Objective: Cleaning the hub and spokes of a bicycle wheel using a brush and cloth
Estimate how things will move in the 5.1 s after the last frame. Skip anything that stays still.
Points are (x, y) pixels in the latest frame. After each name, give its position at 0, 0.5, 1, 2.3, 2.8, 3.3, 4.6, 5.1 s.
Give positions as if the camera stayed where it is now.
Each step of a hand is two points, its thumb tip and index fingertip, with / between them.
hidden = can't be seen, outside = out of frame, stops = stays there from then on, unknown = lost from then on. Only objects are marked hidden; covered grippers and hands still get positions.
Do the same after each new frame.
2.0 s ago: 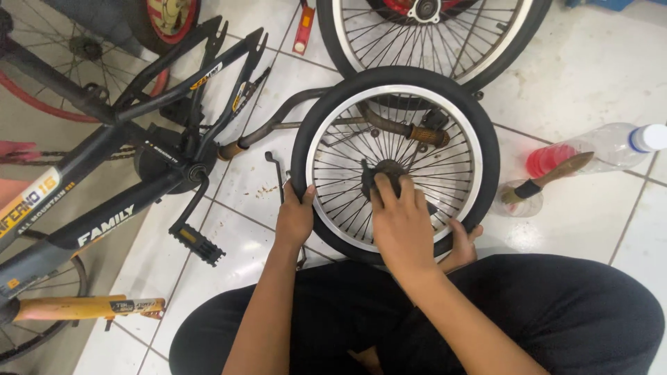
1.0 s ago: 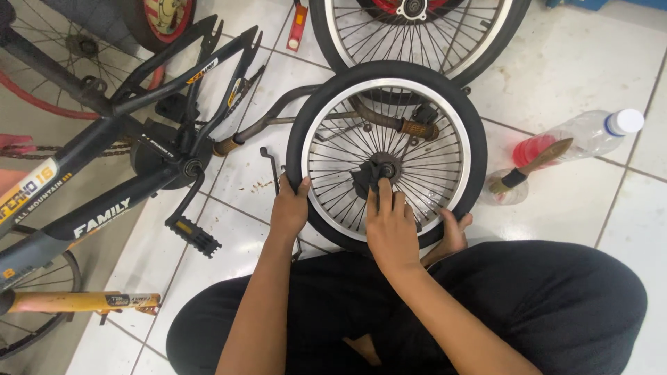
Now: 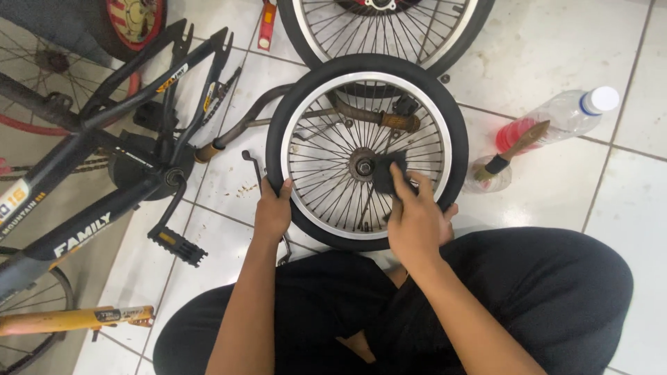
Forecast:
black cloth: (388, 172) (384, 175) (384, 173) (391, 173) (391, 173) (340, 184) (371, 200) (390, 206)
left hand: (287, 174)/(269, 177) (286, 177)/(269, 180) (286, 178)/(271, 182) (287, 179)/(268, 185) (287, 179)/(267, 186) (290, 179)/(269, 184) (314, 198)/(285, 180) (380, 237)/(391, 199)
right hand: (396, 198)/(390, 162) (396, 195)/(407, 157) (391, 199)/(386, 171) (398, 197)/(400, 167) (397, 199)/(398, 162) (363, 210)/(339, 182) (377, 226)/(374, 189) (386, 231)/(390, 198)

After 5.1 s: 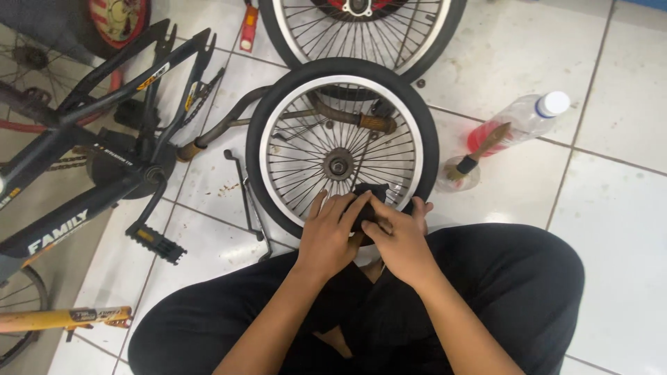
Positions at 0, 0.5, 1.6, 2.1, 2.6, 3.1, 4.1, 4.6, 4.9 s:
black cloth: (369, 200) (413, 194) (471, 165) (435, 172) (434, 169) (429, 173) (441, 173) (384, 194) (327, 211)
wooden-handled paintbrush: (479, 153) (479, 153) (498, 160) (498, 153) (519, 137) (498, 151) (499, 152) (479, 158) (412, 195)
left hand: (360, 230)/(369, 193) (409, 208)/(414, 178) (470, 179)/(495, 139) (438, 186)/(452, 140) (437, 184)/(448, 138) (435, 184)/(441, 147) (446, 186)/(454, 148) (386, 210)/(390, 169) (328, 228)/(330, 189)
right hand: (364, 223)/(369, 192) (496, 184)/(495, 167) (486, 154)/(487, 154) (501, 149)/(498, 153) (516, 136)/(518, 137) (501, 155)/(495, 149) (501, 157)/(495, 150) (475, 163)/(480, 148) (412, 203)/(404, 193)

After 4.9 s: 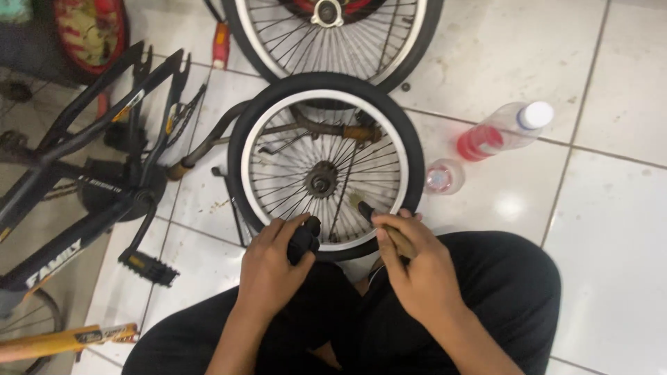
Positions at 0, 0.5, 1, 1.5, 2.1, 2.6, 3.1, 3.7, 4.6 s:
black cloth: (304, 237) (266, 240) (282, 242) (286, 244) (284, 242) (271, 239) (278, 240) stops
wooden-handled paintbrush: (384, 224) (323, 254) (310, 259) (334, 247) (329, 254) (320, 273) (327, 269) (323, 277) (343, 283)
left hand: (306, 254)/(306, 214) (275, 252)/(267, 231) (286, 258)/(279, 237) (288, 259)/(282, 237) (286, 255)/(279, 234) (276, 250)/(264, 232) (280, 251)/(269, 227) (280, 251)/(273, 226) (284, 253)/(277, 228)
right hand: (381, 236)/(375, 222) (322, 262)/(313, 255) (305, 263)/(296, 255) (332, 248)/(328, 240) (327, 261)/(320, 253) (310, 274)/(313, 261) (323, 271)/(318, 265) (319, 283)/(317, 273) (338, 291)/(336, 280)

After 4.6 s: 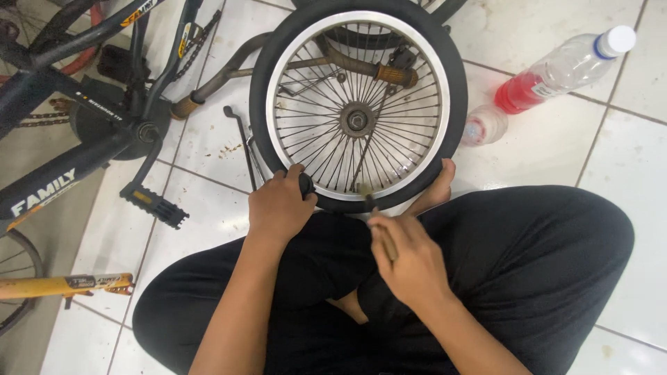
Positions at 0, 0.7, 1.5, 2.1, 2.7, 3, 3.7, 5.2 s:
black cloth: (305, 184) (324, 194) (325, 195) (324, 196) (324, 195) (323, 193) stops
wooden-handled paintbrush: (379, 224) (401, 215) (380, 225) (404, 211) (438, 187) (430, 185) (446, 167) (450, 160)
left hand: (309, 195)/(300, 170) (327, 207)/(325, 172) (326, 207)/(324, 173) (329, 206)/(325, 174) (329, 206)/(325, 168) (328, 206)/(325, 166) (326, 201)/(327, 164) (324, 200)/(319, 162)
right hand: (373, 232)/(371, 220) (392, 223)/(394, 212) (373, 239)/(372, 223) (396, 224)/(399, 212) (425, 201)/(425, 184) (418, 205)/(417, 189) (436, 183)/(434, 172) (441, 178)/(439, 164)

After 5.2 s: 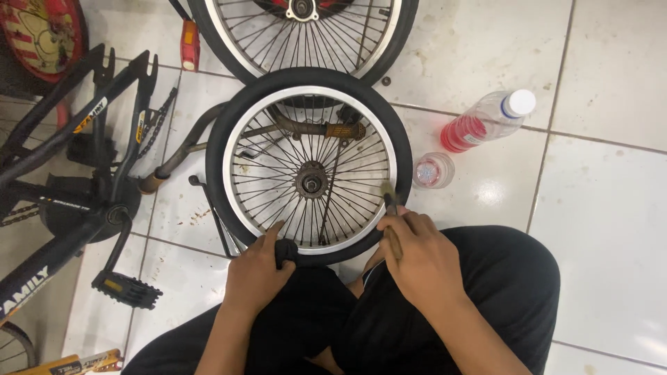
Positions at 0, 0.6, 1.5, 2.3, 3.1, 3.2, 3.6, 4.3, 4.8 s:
black cloth: (286, 251) (284, 249) (282, 245) (284, 246) (292, 243) (293, 241) (293, 239) (297, 236) (276, 238)
wooden-handled paintbrush: (392, 220) (373, 171) (393, 169) (395, 201) (309, 117) (285, 117) (284, 132) (258, 136) (237, 155)
left hand: (287, 262)/(280, 223) (286, 261)/(282, 222) (286, 255)/(282, 225) (288, 256)/(281, 229) (292, 252)/(286, 235) (294, 252)/(287, 231) (295, 252)/(287, 232) (297, 250)/(288, 229) (283, 248)/(276, 236)
right hand: (386, 237)/(382, 225) (369, 199)/(362, 181) (382, 190)/(383, 172) (386, 208)/(390, 200) (292, 134)/(301, 125) (271, 133)/(275, 128) (276, 151)/(274, 140) (258, 164)/(246, 148) (242, 178)/(225, 167)

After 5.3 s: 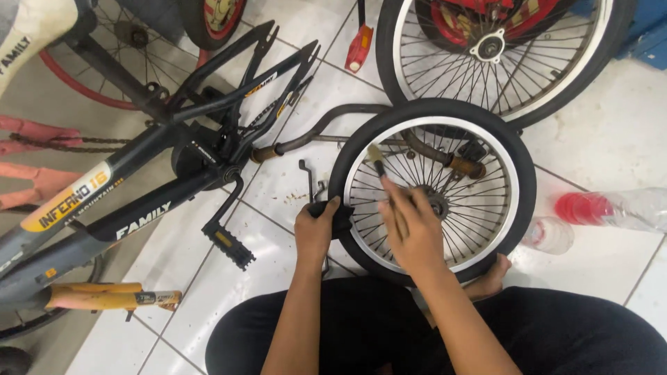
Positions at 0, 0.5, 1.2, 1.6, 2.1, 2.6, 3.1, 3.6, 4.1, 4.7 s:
wooden-handled paintbrush: (389, 190) (377, 209) (380, 251) (389, 268) (413, 295) (422, 286) (466, 298) (423, 312) (420, 311) (443, 279)
left hand: (338, 198)/(326, 208) (340, 222)/(331, 213) (338, 226)/(333, 215) (339, 226)/(334, 215) (338, 225)/(330, 213) (340, 228)/(333, 220) stops
right hand: (382, 205)/(382, 182) (379, 232)/(374, 209) (386, 266)/(379, 248) (397, 275)/(387, 262) (415, 300)/(407, 283) (425, 292)/(414, 282) (459, 305)/(460, 291) (422, 321)/(413, 311) (412, 318)/(409, 311) (430, 291)/(434, 276)

